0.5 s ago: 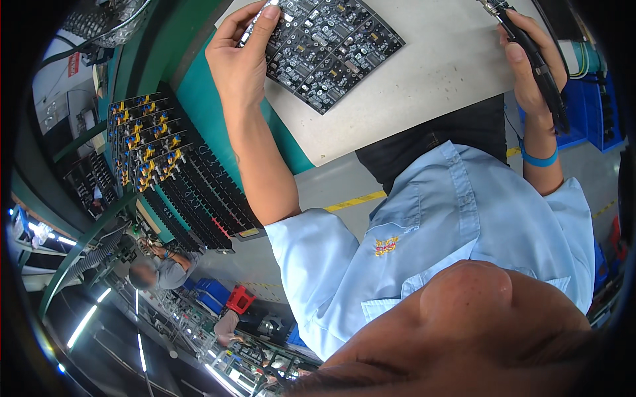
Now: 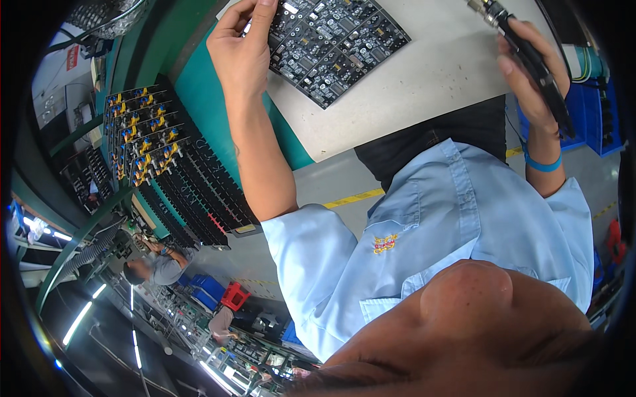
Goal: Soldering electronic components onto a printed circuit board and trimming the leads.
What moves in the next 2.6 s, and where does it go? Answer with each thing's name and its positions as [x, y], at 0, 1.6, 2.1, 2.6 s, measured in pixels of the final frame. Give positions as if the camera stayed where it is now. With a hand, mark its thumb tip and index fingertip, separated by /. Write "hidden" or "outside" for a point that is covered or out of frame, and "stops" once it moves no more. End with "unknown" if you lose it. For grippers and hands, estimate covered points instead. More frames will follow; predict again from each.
black soldering gun with metal tip: [529, 56] [477, 101] [479, 98] [474, 99]
right hand: [501, 57]/[510, 20] [470, 115]/[451, 87] [472, 113]/[455, 85] [467, 112]/[447, 85]

